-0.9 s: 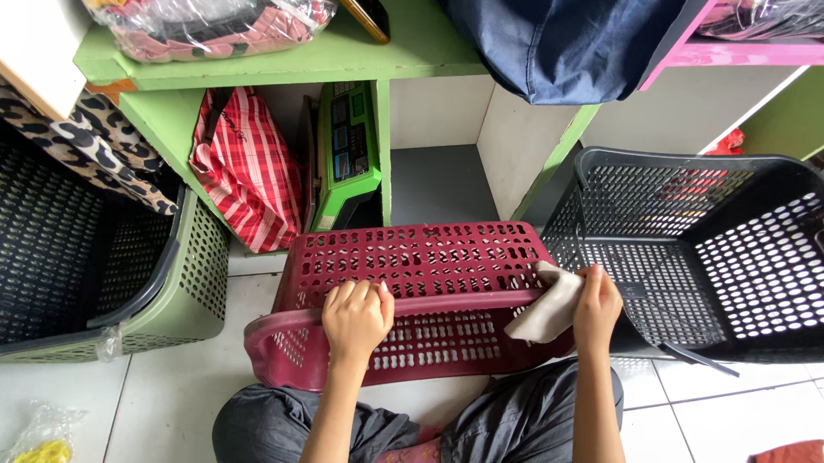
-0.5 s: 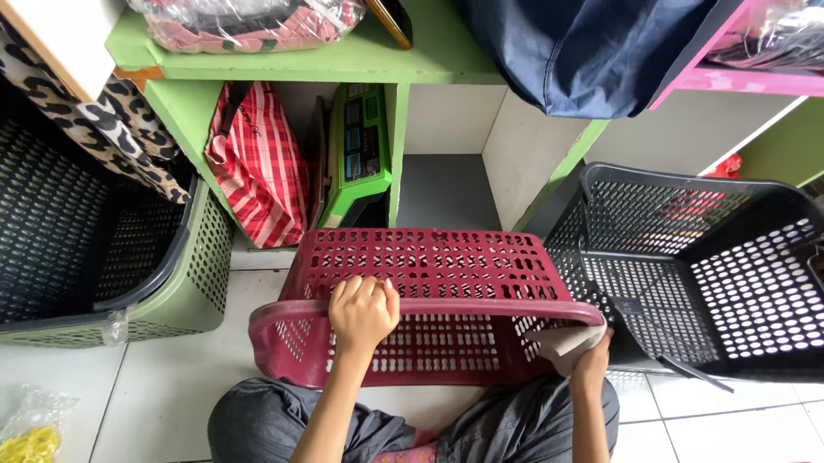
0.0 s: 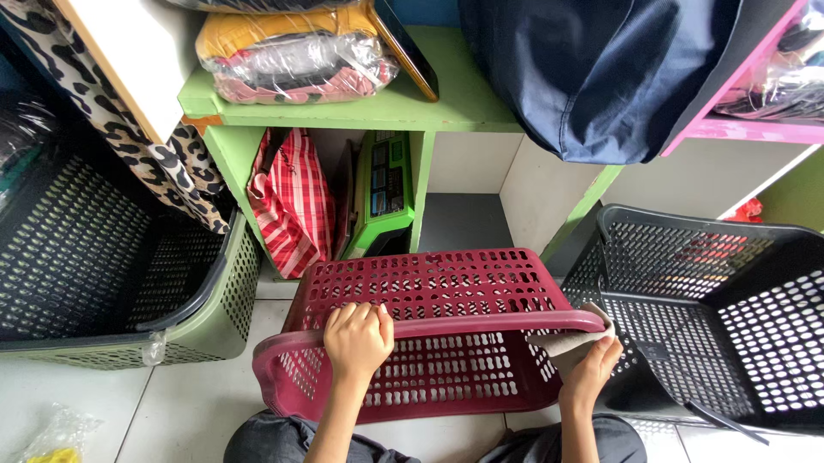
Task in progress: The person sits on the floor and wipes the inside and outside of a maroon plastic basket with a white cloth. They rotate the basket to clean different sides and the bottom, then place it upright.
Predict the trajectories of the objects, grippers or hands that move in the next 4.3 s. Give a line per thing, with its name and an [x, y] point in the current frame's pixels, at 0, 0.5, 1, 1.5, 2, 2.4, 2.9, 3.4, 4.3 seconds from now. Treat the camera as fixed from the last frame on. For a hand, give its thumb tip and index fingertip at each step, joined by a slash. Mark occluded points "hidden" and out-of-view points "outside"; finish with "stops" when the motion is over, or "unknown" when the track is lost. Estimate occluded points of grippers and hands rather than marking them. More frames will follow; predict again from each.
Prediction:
maroon plastic basket: [422, 332] [421, 336] [423, 336] [427, 336] [426, 337] [434, 330] [443, 332] stops
white cloth: [575, 340] [493, 320] [538, 326] [585, 359] [480, 348] [480, 325] [556, 337] [465, 328] [454, 328]
left hand: [381, 306]/[376, 323] [392, 311]/[386, 331] [397, 313]/[389, 325] [389, 308]/[382, 325] [389, 310]/[383, 324] [398, 314]/[389, 328] [398, 315]/[390, 334] [395, 313]/[387, 326] [488, 339]/[480, 320]
right hand: [611, 339]/[600, 329] [453, 337]/[458, 321] [522, 328]/[527, 322] [613, 340]/[612, 344] [471, 340]/[469, 318] [451, 333]/[463, 321] [522, 319]/[525, 320] [431, 337]/[439, 312] [521, 315]/[523, 320]

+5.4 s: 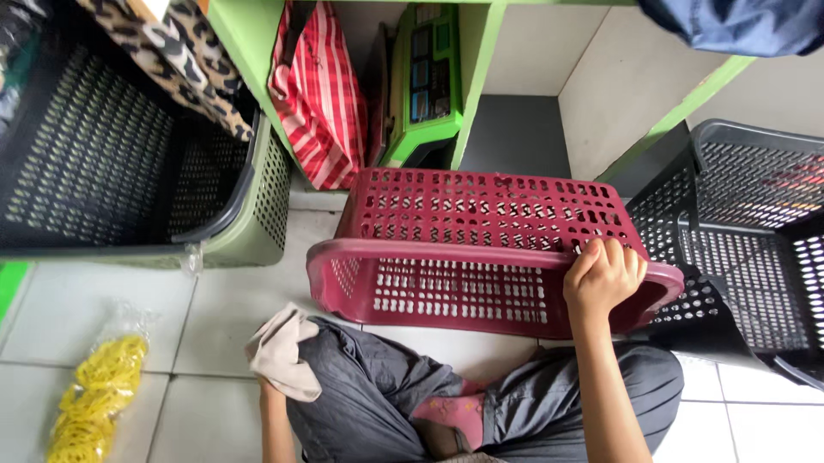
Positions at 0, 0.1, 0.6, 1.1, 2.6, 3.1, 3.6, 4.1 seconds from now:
maroon plastic basket: [487, 253] [485, 247] [484, 247] [484, 252] [508, 258] [499, 263] [494, 268] [477, 269]
white cloth: [285, 352] [272, 346] [366, 233] [369, 239] [440, 240] [521, 253] [516, 263] [507, 253]
left hand: [237, 329]/[248, 324] [231, 326]/[243, 322] [359, 214]/[356, 217] [341, 229]/[339, 224] [457, 225]/[442, 221] [582, 258]/[565, 240] [451, 208]/[437, 228] [444, 215]/[432, 239]
right hand: [597, 241]/[591, 252] [599, 241]/[593, 252] [599, 238]/[593, 248] [593, 245]/[590, 251] [601, 253]/[594, 263] [602, 256]/[595, 263] [594, 253]/[590, 256] [451, 275]/[475, 237]

